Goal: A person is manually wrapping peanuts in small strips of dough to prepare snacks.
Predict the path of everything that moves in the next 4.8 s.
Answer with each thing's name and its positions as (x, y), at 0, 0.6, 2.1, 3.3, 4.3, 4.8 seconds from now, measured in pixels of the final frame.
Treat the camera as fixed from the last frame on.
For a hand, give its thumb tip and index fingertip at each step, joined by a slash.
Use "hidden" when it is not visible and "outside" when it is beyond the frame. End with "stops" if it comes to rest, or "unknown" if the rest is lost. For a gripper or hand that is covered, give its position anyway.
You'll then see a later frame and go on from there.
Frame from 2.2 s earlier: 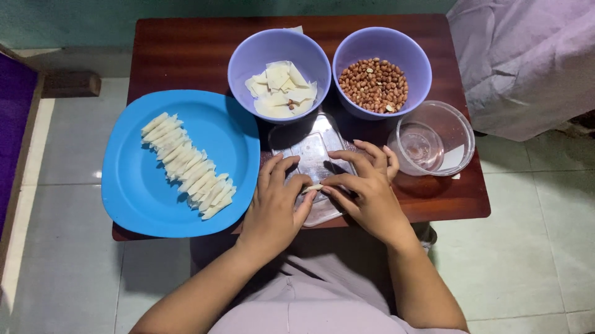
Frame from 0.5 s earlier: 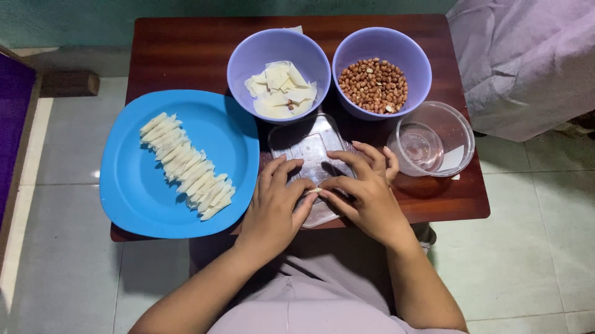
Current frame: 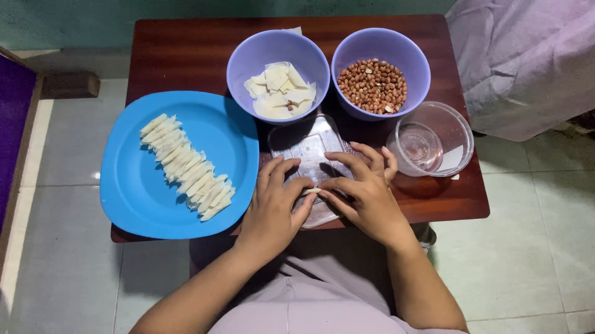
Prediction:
rolled dough snack: (313, 190) (314, 190) (301, 202) (210, 206) (221, 210) (221, 210)
left hand: (313, 195)/(309, 187) (315, 195)/(309, 190) (282, 216)/(283, 209) (188, 216)/(183, 210) (191, 204)/(188, 201) (259, 84)/(257, 85)
right hand: (321, 192)/(323, 188) (319, 195)/(320, 183) (292, 211)/(287, 206) (194, 212)/(192, 208) (226, 185)/(213, 180) (298, 80)/(304, 78)

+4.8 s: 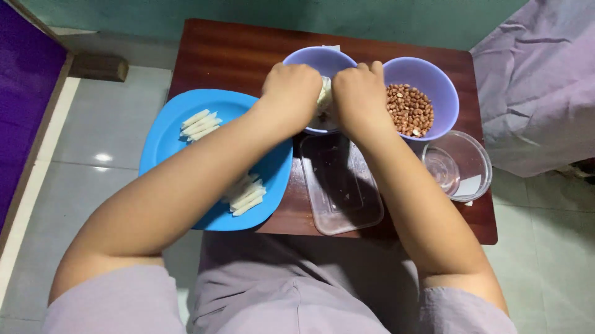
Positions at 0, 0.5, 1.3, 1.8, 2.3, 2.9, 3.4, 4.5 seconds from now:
small dough wrapper: hidden hidden (320, 94) (321, 85) (322, 76) (354, 179) (357, 193) (357, 190)
left hand: (304, 95)/(301, 95) (308, 100)/(311, 102) (308, 96)/(309, 91) (320, 99)/(303, 93) (312, 74)/(319, 50) (359, 199)/(368, 169) (362, 202)/(377, 182) (354, 211)/(364, 213)
right hand: (341, 96)/(347, 95) (337, 104)/(339, 103) (340, 94)/(338, 84) (337, 93)/(346, 91) (327, 83)/(339, 89) (364, 203)/(372, 179) (381, 200)/(374, 195) (373, 206)/(370, 202)

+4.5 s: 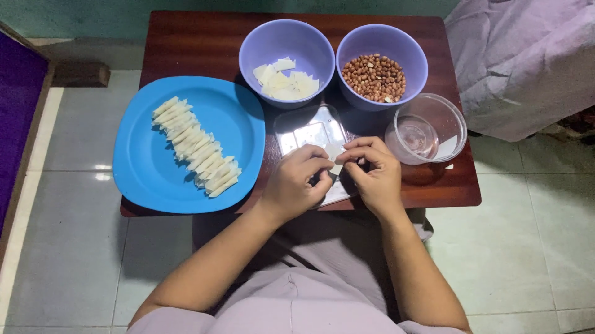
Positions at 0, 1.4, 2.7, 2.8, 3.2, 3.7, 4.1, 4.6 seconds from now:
small dough wrapper: (336, 158) (325, 160) stops
left hand: (323, 168)/(331, 168) (320, 165)/(325, 162) (367, 73)/(373, 75) (367, 73)/(372, 75) (368, 63)/(372, 66) (328, 182)/(335, 174) (316, 173)/(318, 164) (314, 175)/(317, 167)
right hand: (344, 164)/(339, 159) (332, 168)/(329, 161) (388, 66)/(389, 71) (386, 69)/(387, 73) (397, 64)/(397, 70) (337, 170)/(333, 162) (327, 175)/(323, 169) (324, 181)/(322, 176)

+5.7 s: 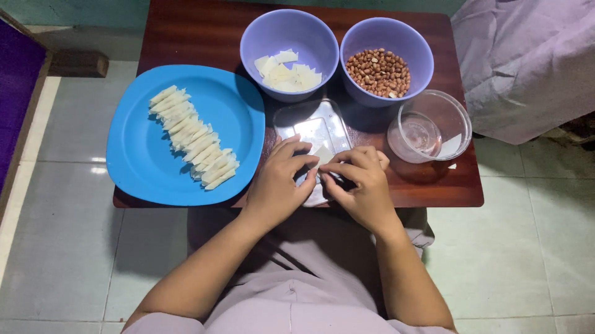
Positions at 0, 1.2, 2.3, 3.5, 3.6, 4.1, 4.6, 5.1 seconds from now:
small dough wrapper: (322, 158) (320, 161) (320, 165) (318, 171) stops
left hand: (313, 171)/(316, 161) (311, 174)/(316, 168) (316, 177)/(316, 173) (314, 177)/(314, 170) stops

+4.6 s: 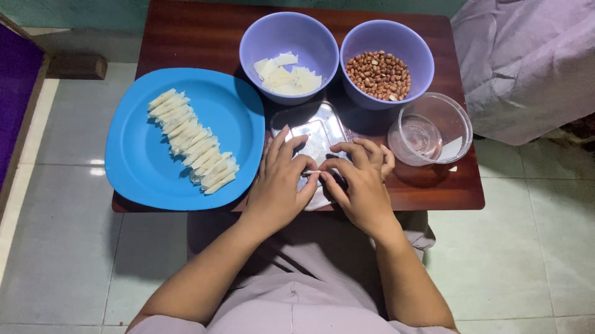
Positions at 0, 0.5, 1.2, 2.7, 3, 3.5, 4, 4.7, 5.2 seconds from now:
small dough wrapper: (314, 173) (315, 172) (317, 171) (327, 161) (324, 164) (325, 162) (327, 164) (322, 164) (320, 163)
left hand: (315, 177)/(310, 172) (315, 176)/(310, 170) (315, 175)/(313, 170) (315, 170)/(315, 166) (316, 169)/(316, 166) (316, 168)/(317, 165) (316, 168)/(318, 165) stops
right hand: (322, 173)/(323, 170) (321, 175)/(325, 171) (322, 173)/(322, 168) (343, 166)/(326, 153) (338, 171)/(320, 160) (341, 168)/(329, 163) (338, 170)/(325, 162) (327, 166)/(329, 162) (328, 165)/(331, 161)

